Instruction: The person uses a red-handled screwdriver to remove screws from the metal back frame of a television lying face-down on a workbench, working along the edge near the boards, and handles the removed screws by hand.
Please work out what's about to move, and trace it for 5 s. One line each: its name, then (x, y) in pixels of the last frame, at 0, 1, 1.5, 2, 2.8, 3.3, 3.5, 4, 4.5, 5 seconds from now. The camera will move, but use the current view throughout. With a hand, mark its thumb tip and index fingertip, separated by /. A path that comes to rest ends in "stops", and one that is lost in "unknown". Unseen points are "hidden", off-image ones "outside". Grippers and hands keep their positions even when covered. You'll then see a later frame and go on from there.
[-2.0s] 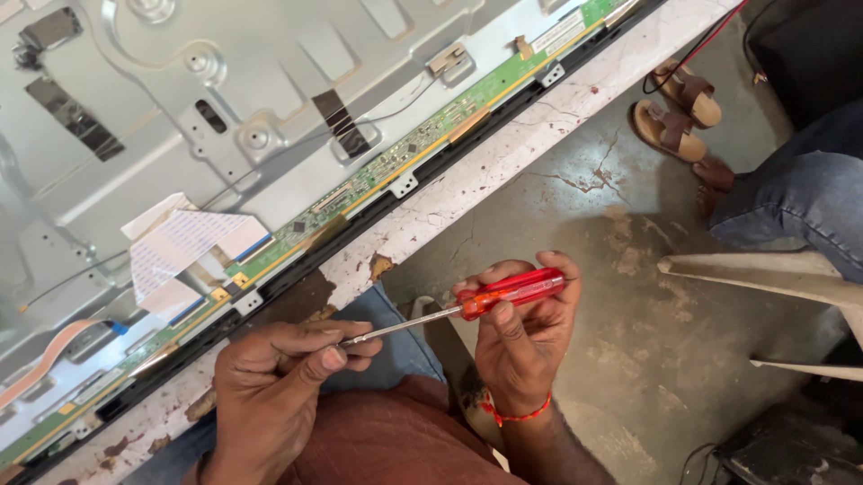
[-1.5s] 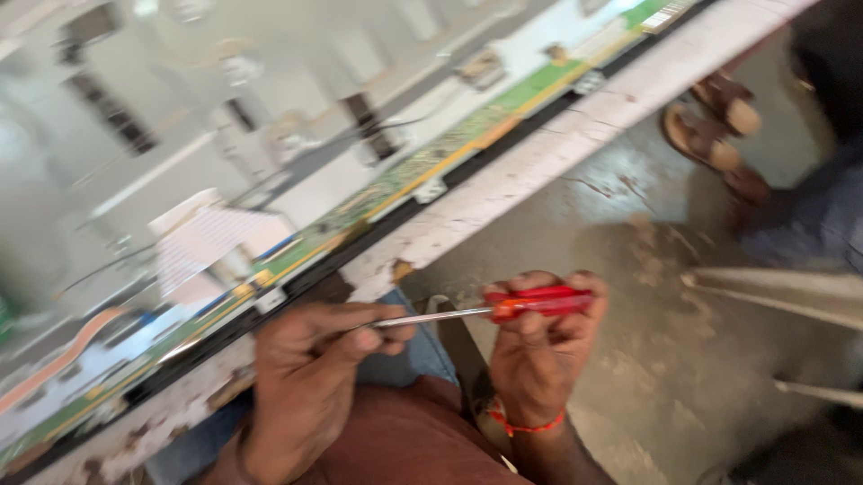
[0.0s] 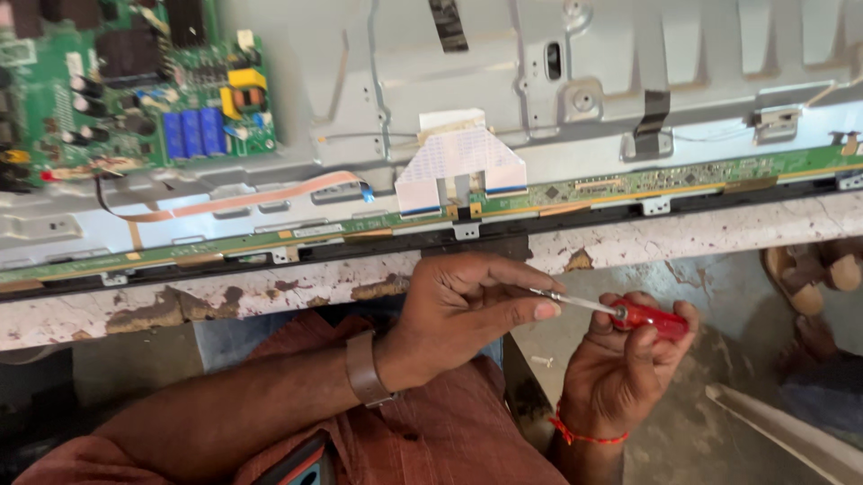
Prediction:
red-handled screwdriver: (620, 314) (629, 319) (623, 329) (640, 347) (617, 346) (625, 334) (625, 331) (645, 314) (640, 310) (644, 299)
small metal screw: hidden (536, 291) hidden hidden (506, 321) (527, 304) (534, 302) (585, 286) (579, 286) (566, 283)
left hand: (537, 312)/(548, 285) (499, 330)/(503, 281) (518, 309)/(526, 293) (534, 310)/(539, 299) (531, 343)/(537, 321) (464, 317)/(466, 304) (415, 280)/(426, 270) (389, 268)/(409, 252) (410, 253)/(427, 232) (413, 237)/(416, 224)
right hand: (647, 330)/(677, 307) (661, 339)/(698, 320) (651, 348)/(693, 323) (668, 371)/(696, 348) (653, 364)/(675, 329) (673, 358)/(693, 327) (673, 356)/(694, 327) (678, 337)/(692, 315) (672, 327)/(685, 311) (684, 316)/(706, 300)

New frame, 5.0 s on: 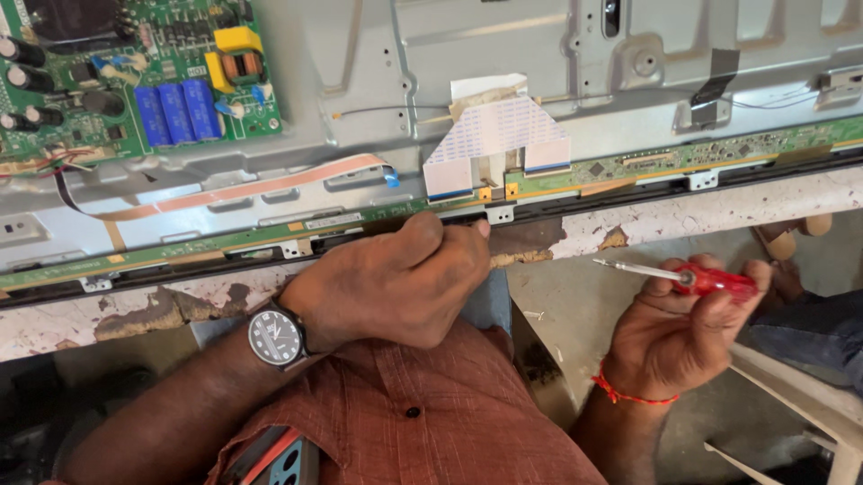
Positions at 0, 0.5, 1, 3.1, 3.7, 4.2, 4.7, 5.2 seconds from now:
red-handled screwdriver: (682, 278) (713, 260) (714, 250) hidden (688, 346) (674, 291) (621, 277) (598, 276)
small metal screw: (599, 261) (582, 244) (575, 241) hidden (589, 318) (508, 246) (469, 231) (458, 228)
left hand: (463, 232)/(467, 219) (456, 209)/(437, 210) (442, 209)/(436, 207) (499, 259)/(522, 264) (470, 249)/(481, 233) (426, 237)/(417, 238) (397, 242)/(400, 231) (397, 250)/(390, 246)
right hand: (727, 296)/(748, 279) (754, 271)/(826, 249) (762, 256)/(848, 232) unknown

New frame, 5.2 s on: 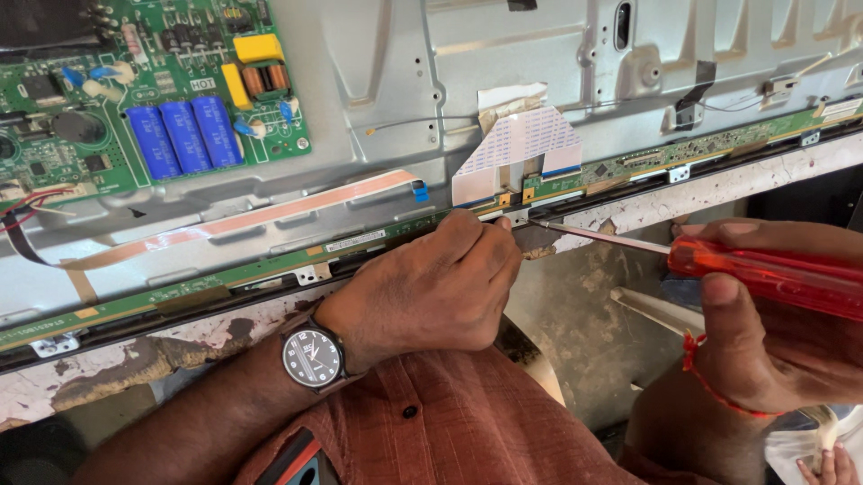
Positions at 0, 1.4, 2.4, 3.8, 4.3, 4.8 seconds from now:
red-handled screwdriver: (688, 255) (624, 267) (639, 270) (618, 262) (628, 281) (622, 265)
small metal screw: (535, 222) (518, 234) (515, 238) hidden hidden hidden
left hand: (481, 248)/(473, 245) (469, 259)/(462, 264) (468, 274)/(467, 266) (472, 278)/(469, 266) (471, 272)/(467, 269) (476, 284)/(473, 268)
right hand: (719, 262)/(749, 258) (706, 319)/(707, 245) (662, 317)/(749, 240) (762, 253)/(674, 262) (652, 337)/(773, 212) (696, 308)/(745, 264)

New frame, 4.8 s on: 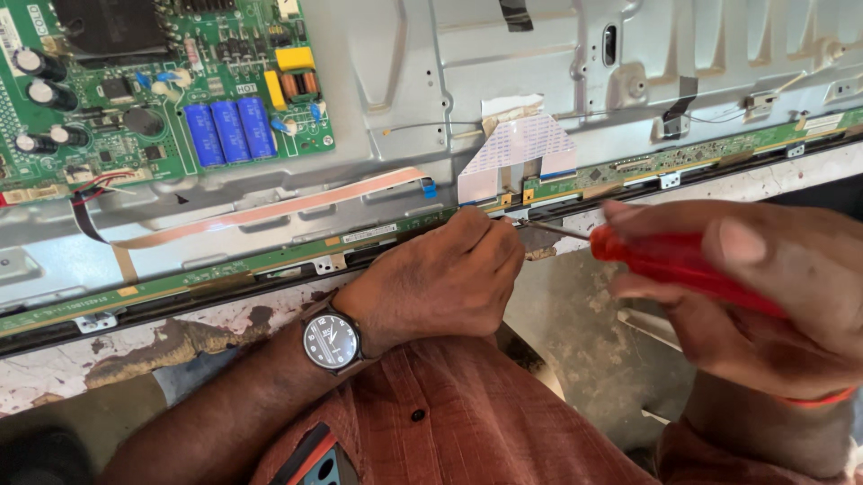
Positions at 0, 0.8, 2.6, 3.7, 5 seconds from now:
red-handled screwdriver: (614, 245) (611, 258) (706, 273) (535, 295) (422, 301)
small metal screw: hidden hidden hidden (322, 334) (309, 276)
left hand: (480, 271)/(477, 256) (481, 265)/(474, 262) (517, 213)/(533, 224) (288, 335)/(315, 335) (297, 366)/(327, 293)
right hand: (684, 287)/(719, 233) (642, 287)/(721, 243) (741, 316)/(711, 260) (563, 345)/(559, 268) (426, 320)/(462, 278)

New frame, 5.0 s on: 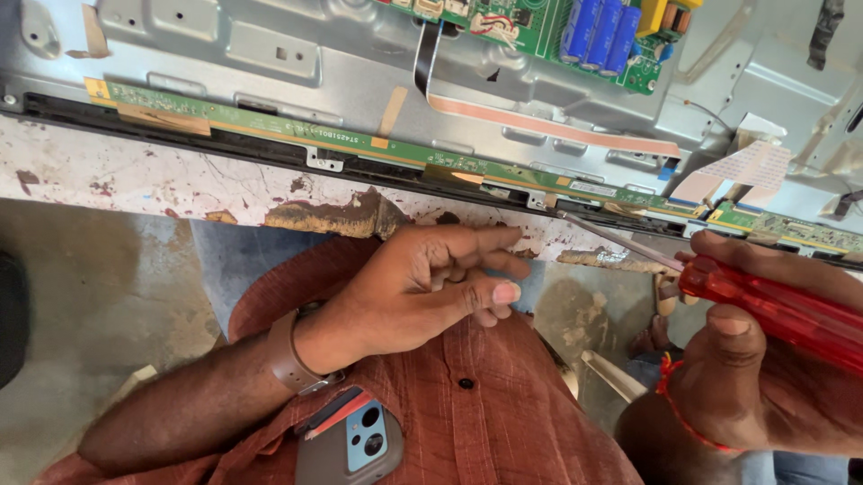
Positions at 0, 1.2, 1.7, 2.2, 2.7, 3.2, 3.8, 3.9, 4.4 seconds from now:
red-handled screwdriver: (701, 276) (671, 242) (677, 250) (663, 254) (658, 258) (655, 245) (653, 253) (661, 250) (651, 258)
left hand: (502, 289)/(523, 235) (494, 303)/(532, 224) stops
right hand: (724, 294)/(754, 270) (706, 283)/(735, 241) (706, 288)/(760, 255) (693, 299)/(744, 248) (692, 308)/(739, 229) (694, 294)/(786, 209) (705, 285)/outside (715, 279)/outside (694, 289)/outside

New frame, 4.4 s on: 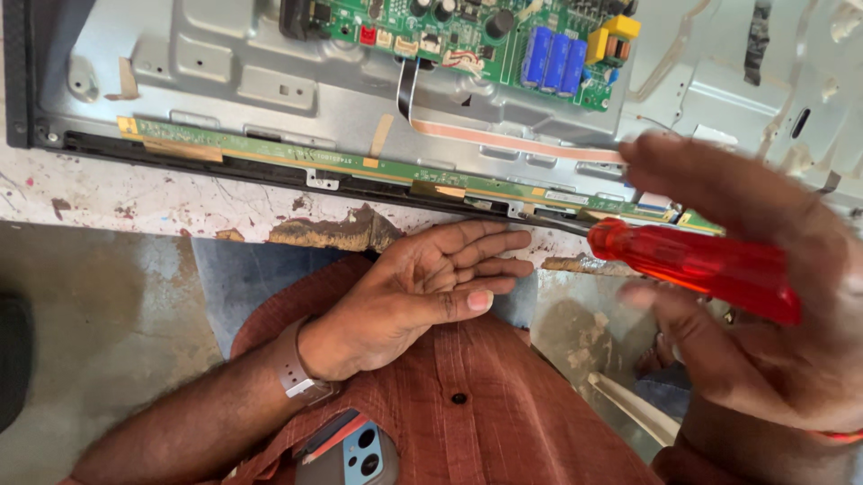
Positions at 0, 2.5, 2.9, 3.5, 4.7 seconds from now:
red-handled screwdriver: (615, 241) (839, 395) (858, 414) (790, 410) outside
small metal screw: hidden hidden hidden (746, 343) (782, 305)
right hand: (660, 270)/(779, 181) outside outside (836, 442)/outside outside

